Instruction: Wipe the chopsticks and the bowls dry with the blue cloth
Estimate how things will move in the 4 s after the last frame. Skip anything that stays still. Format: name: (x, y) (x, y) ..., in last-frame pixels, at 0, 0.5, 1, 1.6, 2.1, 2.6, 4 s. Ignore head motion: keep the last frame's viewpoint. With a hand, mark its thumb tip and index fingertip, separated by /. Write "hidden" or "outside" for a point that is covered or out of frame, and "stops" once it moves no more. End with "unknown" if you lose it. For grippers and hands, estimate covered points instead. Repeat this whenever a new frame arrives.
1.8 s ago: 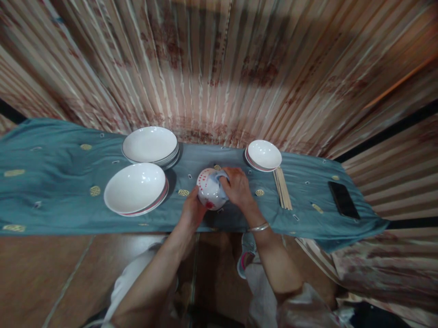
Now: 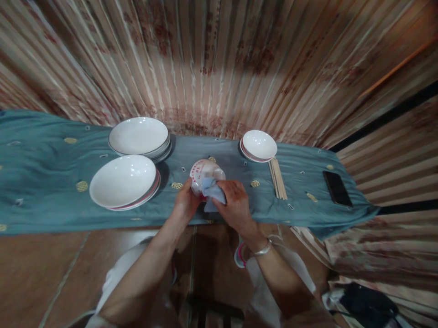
blue cloth: (212, 192) (214, 181) (224, 179) (220, 186) (216, 184) (220, 178) (205, 184)
right hand: (214, 194)/(214, 188) (223, 188)/(213, 176) (231, 187)/(220, 183) (231, 194)/(218, 188) (227, 192)/(213, 180) (227, 187)/(217, 174) (207, 197)/(194, 183)

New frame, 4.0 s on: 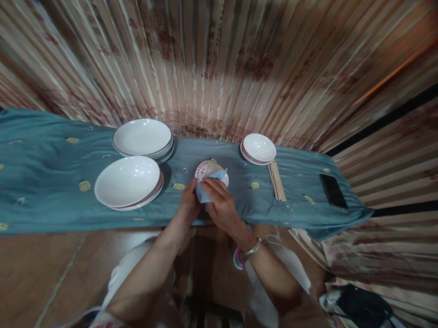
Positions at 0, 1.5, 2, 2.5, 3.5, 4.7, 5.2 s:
blue cloth: (208, 185) (218, 168) (223, 173) (228, 177) (222, 195) (214, 191) (208, 184)
right hand: (209, 198)/(197, 184) (202, 189)/(194, 176) (199, 170)/(194, 166) (218, 162)/(212, 166) (227, 193)/(233, 183) (211, 206)/(201, 189) (202, 198)/(191, 186)

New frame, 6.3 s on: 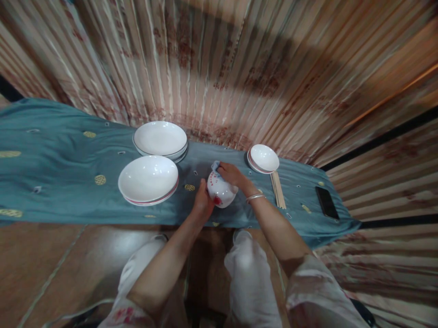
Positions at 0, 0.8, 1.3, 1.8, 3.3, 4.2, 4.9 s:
blue cloth: (216, 167) (236, 177) (230, 189) (222, 202) (208, 184) (231, 179) (225, 197)
right hand: (219, 168)/(215, 171) (235, 171)/(230, 177) unknown

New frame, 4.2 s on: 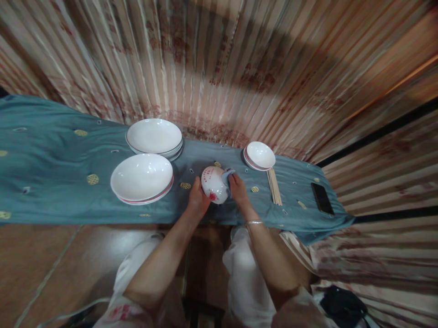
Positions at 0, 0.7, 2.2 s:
blue cloth: (227, 177) (221, 195) (212, 171)
right hand: (229, 174)/(225, 175) (219, 205)/(228, 190) (216, 173)/(208, 169)

